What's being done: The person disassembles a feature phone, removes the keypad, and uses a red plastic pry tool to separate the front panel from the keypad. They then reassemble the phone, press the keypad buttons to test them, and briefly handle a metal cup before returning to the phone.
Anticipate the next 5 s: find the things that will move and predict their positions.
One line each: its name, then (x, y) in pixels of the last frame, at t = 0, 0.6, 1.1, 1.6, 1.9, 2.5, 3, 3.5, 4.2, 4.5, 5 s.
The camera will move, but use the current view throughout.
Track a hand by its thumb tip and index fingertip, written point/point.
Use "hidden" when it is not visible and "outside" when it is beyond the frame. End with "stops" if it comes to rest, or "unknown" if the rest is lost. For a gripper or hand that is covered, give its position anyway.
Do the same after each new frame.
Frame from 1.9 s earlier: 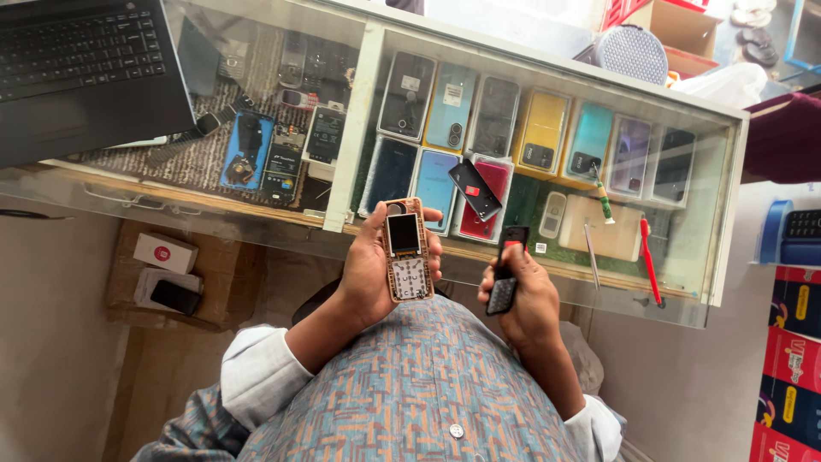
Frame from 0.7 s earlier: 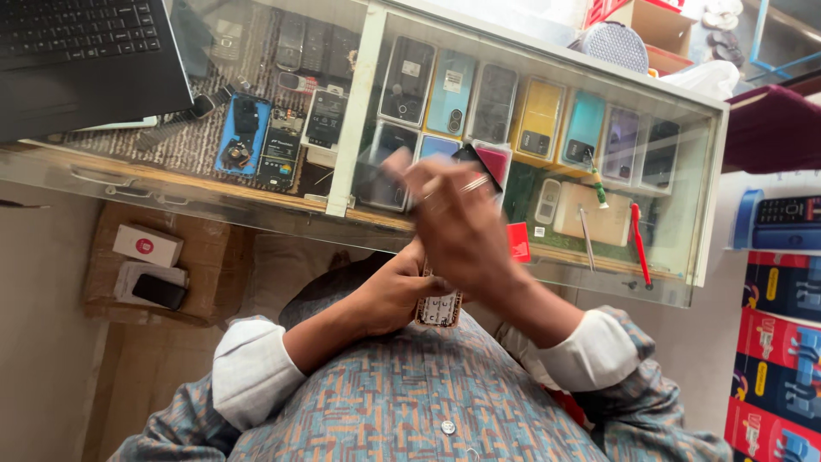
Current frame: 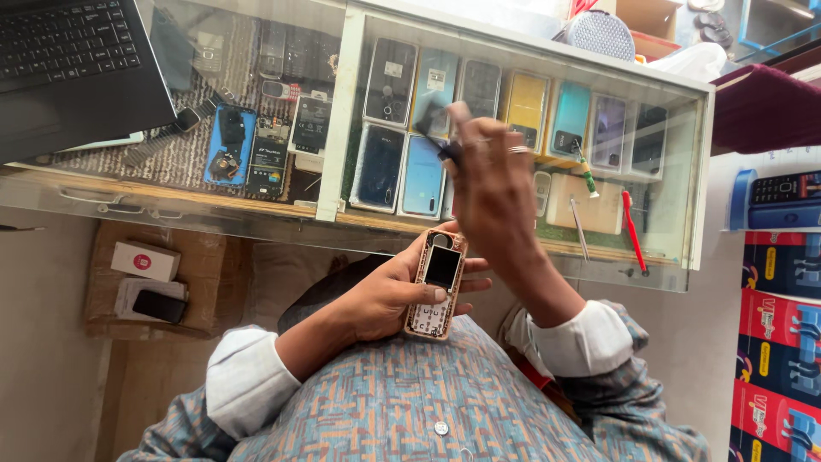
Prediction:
gold-edged feature phone body: (435, 285) (433, 280) (421, 246) (429, 218) (438, 214) (444, 213) (447, 217) stops
black phone front panel with keypad: (439, 128) (537, 133) (520, 365) (456, 209) (442, 212) (448, 212) (451, 215) (451, 216) (451, 220) stops
left hand: (438, 297)/(452, 228) (442, 294)/(458, 214) (370, 185)/(447, 192) (376, 172)/(444, 164) (377, 171)/(445, 160) (380, 172)/(449, 162) (382, 174)/(460, 164) (384, 178)/(457, 164) (383, 180)/(458, 167) (424, 192)/(458, 170) (457, 213)/(479, 185)
right hand: (447, 158)/(455, 103) (530, 167)/(532, 118) (568, 336)/(475, 359) (449, 233)/(473, 185) (429, 228)/(461, 178) (427, 233)/(462, 187) (426, 238)/(467, 192) (427, 240)/(467, 192) (426, 243)/(466, 197) (426, 243)/(467, 198) (430, 243)/(475, 207)

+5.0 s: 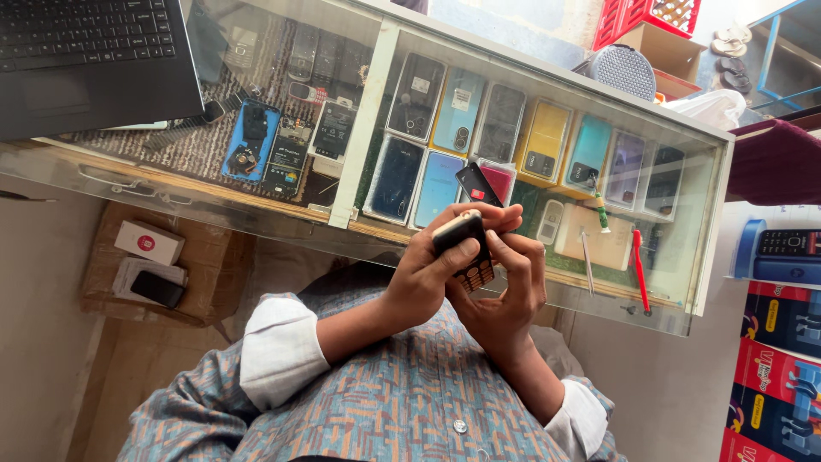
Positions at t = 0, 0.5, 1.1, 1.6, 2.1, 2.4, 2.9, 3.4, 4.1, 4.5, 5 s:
gold-edged feature phone body: (462, 248) (464, 270) (471, 281) (443, 256) (437, 238) (436, 230) (436, 223) (440, 231) (449, 225) (503, 238) (538, 251)
black phone front panel with keypad: (464, 252) (463, 277) (471, 289) (443, 257) (435, 238) (435, 230) (433, 223) (435, 231) (453, 221) (506, 235) (541, 249)
left hand: (474, 240)/(497, 214) (485, 286)/(515, 263) (495, 298)/(525, 272) (426, 207)/(475, 214) (406, 175)/(452, 179) (400, 171)/(444, 172) (404, 167)/(437, 172) (430, 180)/(444, 172) (396, 177)/(427, 191) (460, 195)/(475, 200) (500, 214)/(513, 215)
right hand: (441, 264)/(490, 235) (481, 284)/(484, 262) (502, 296)/(495, 272) (473, 281)/(467, 278) (455, 286)/(452, 258) (450, 278)/(446, 261) (431, 279)/(440, 278) (458, 272)/(452, 289) (481, 268)/(510, 224) (511, 252)/(524, 235) (527, 249)/(542, 237)

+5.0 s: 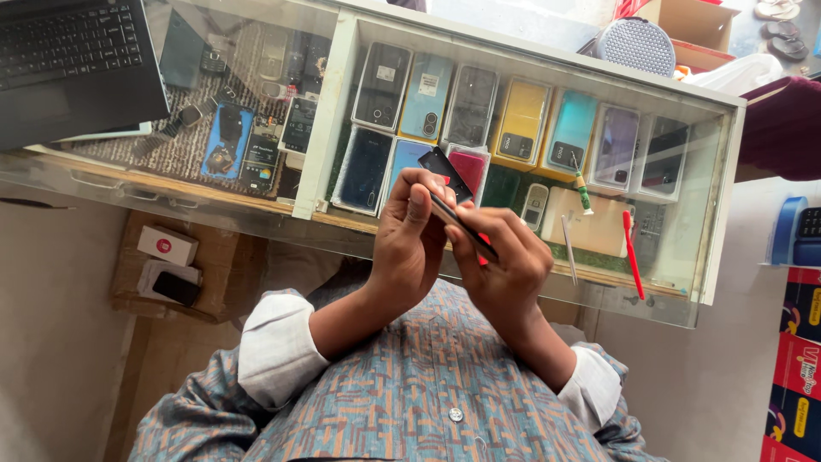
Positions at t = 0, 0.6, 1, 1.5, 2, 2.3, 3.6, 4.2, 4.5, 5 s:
gold-edged feature phone body: (459, 227) (430, 212) (399, 237) (396, 219) (393, 218) (386, 230) (358, 237) (377, 249) stops
black phone front panel with keypad: (462, 225) (428, 216) (393, 239) (398, 218) (398, 216) (390, 228) (349, 236) (370, 248) stops
left hand: (411, 189)/(431, 190) (392, 181)/(403, 162) (360, 187)/(374, 196) (340, 176)/(375, 143) (356, 178)/(369, 168) (350, 188)/(360, 186) (347, 240)/(360, 182) (383, 272)/(377, 184) (388, 278)/(388, 199) (388, 277)/(383, 199)
right hand: (449, 226)/(464, 212) (432, 257)/(448, 228) (416, 287)/(426, 248) (441, 238)/(425, 221) (438, 238)/(412, 226) (429, 238)/(409, 225) unknown

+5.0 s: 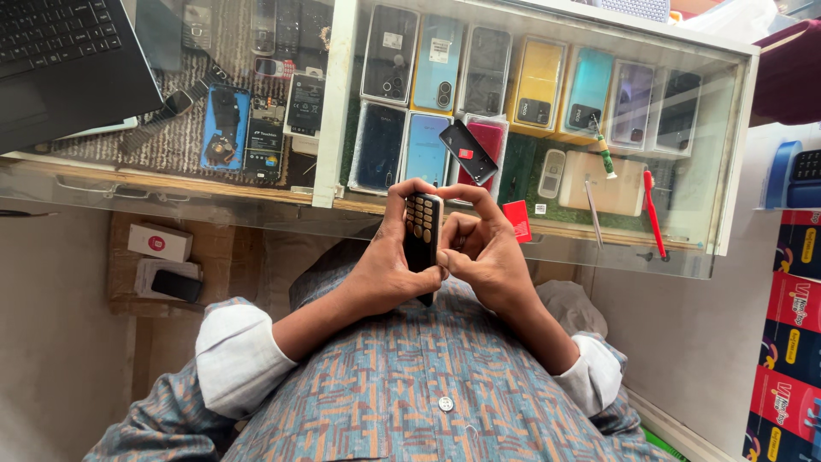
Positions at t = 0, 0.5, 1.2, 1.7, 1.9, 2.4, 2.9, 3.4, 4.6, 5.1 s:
gold-edged feature phone body: (428, 246) (438, 253) (440, 258) (447, 257) (446, 258) (440, 264) (436, 277) (422, 278) (377, 311) (405, 294)
black phone front panel with keypad: (421, 246) (434, 253) (433, 258) (441, 256) (441, 258) (436, 263) (433, 277) (420, 278) (377, 311) (405, 294)
left hand: (444, 269)/(431, 188) (453, 280)/(445, 194) (452, 283)/(442, 198) (460, 284)/(454, 199) (459, 283)/(453, 198) (455, 290)/(452, 207) (453, 303)/(447, 225) (437, 304)/(431, 225) (390, 333)/(401, 282) (423, 322)/(422, 242)
right hand: (437, 254)/(440, 194) (454, 239)/(453, 204) (458, 239)/(449, 208) (467, 242)/(460, 208) (465, 240)/(461, 208) (470, 231)/(460, 214) (470, 244)/(461, 230) (441, 258)/(443, 234) (406, 304)/(436, 299) (438, 290)/(444, 265)

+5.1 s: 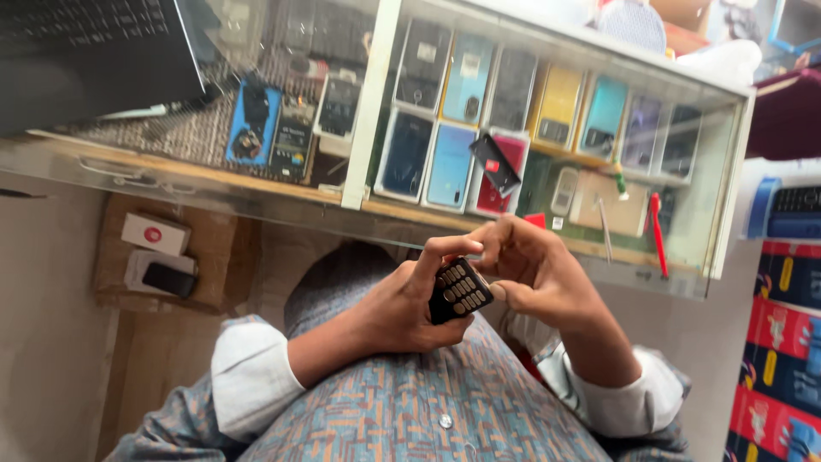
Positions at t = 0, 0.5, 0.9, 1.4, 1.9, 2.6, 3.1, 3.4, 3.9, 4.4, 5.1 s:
gold-edged feature phone body: (454, 293) (493, 280) (524, 278) (554, 286) (568, 288) (542, 286) (491, 273) (451, 261) (412, 253) (431, 256) (506, 270)
black phone front panel with keypad: (454, 293) (490, 280) (520, 278) (547, 287) (560, 288) (534, 287) (484, 273) (443, 261) (404, 253) (423, 256) (504, 270)
left hand: (466, 321)/(473, 243) (519, 281)/(496, 228) (545, 268)/(546, 234) (568, 282)/(565, 239) (580, 247)/(569, 244) (545, 239)/(534, 239) (492, 224)/(477, 224) (461, 208)/(445, 206) (416, 211)/(395, 196) (433, 234)/(415, 204) (524, 266)/(510, 213)
right hand: (493, 289)/(493, 267) (513, 245)/(503, 231) (530, 233)/(529, 226) (559, 249)/(550, 235) (572, 263)/(556, 236) (549, 284)/(527, 232) (508, 285)/(474, 216) (464, 280)/(438, 198) (423, 288)/(408, 193) (445, 299)/(428, 206) (547, 251)/(533, 221)

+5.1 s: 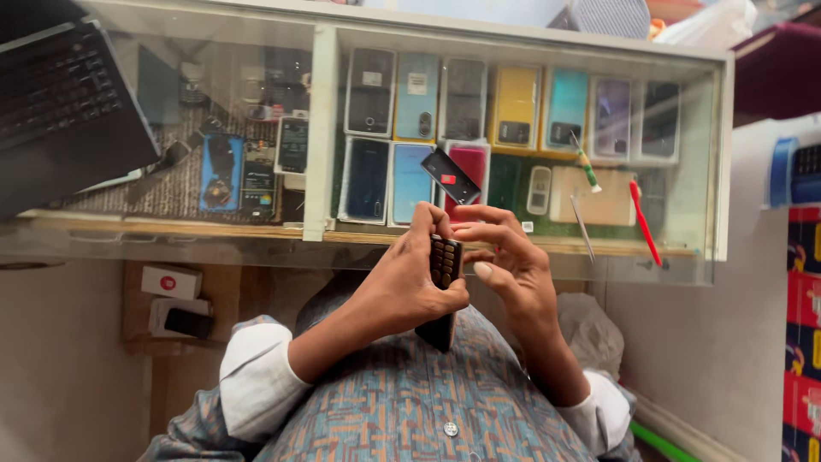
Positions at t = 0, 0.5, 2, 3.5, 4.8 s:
gold-edged feature phone body: (443, 293) (457, 301) (461, 314) (559, 325) outside
black phone front panel with keypad: (440, 293) (454, 300) (461, 316) (559, 325) outside
left hand: (461, 286)/(442, 233) (475, 302)/(465, 233) (478, 333)/(415, 227) (570, 350)/(550, 279) outside
right hand: (480, 268)/(466, 239) (481, 271)/(482, 264) (478, 292)/(441, 280) (567, 279)/(551, 279) outside

